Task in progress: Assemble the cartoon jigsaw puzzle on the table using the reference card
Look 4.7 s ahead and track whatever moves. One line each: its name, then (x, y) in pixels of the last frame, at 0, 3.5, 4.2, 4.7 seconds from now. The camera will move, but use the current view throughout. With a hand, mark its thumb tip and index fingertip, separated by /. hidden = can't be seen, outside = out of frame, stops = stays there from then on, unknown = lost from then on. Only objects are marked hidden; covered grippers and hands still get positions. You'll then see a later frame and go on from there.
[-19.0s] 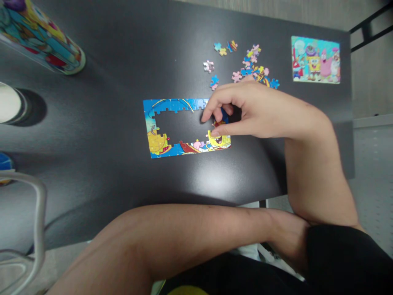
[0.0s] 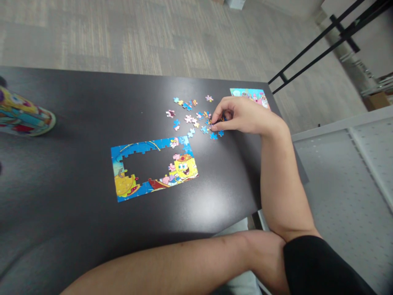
pink jigsaw piece: (211, 125) (171, 160) (174, 161) (173, 158)
left hand: (268, 248)/(261, 237) (257, 207)/(253, 202) unknown
right hand: (208, 132)/(215, 126) (173, 161)/(164, 162) (165, 163)/(162, 163) (168, 154)/(163, 159)

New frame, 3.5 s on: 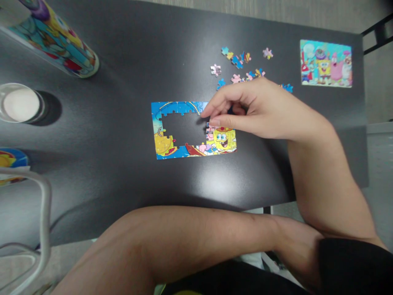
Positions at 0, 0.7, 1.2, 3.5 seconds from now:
pink jigsaw piece: (211, 125) (213, 125) (212, 122) (240, 117)
right hand: (212, 126)/(203, 125) (204, 126)/(199, 126) (208, 117)/(200, 123) (247, 113)/(237, 117)

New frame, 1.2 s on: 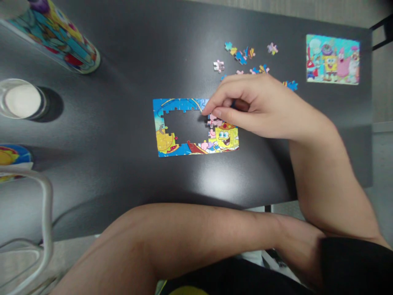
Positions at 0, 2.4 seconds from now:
pink jigsaw piece: (214, 120) (242, 115)
right hand: (210, 114)/(202, 120) (250, 111)/(240, 115)

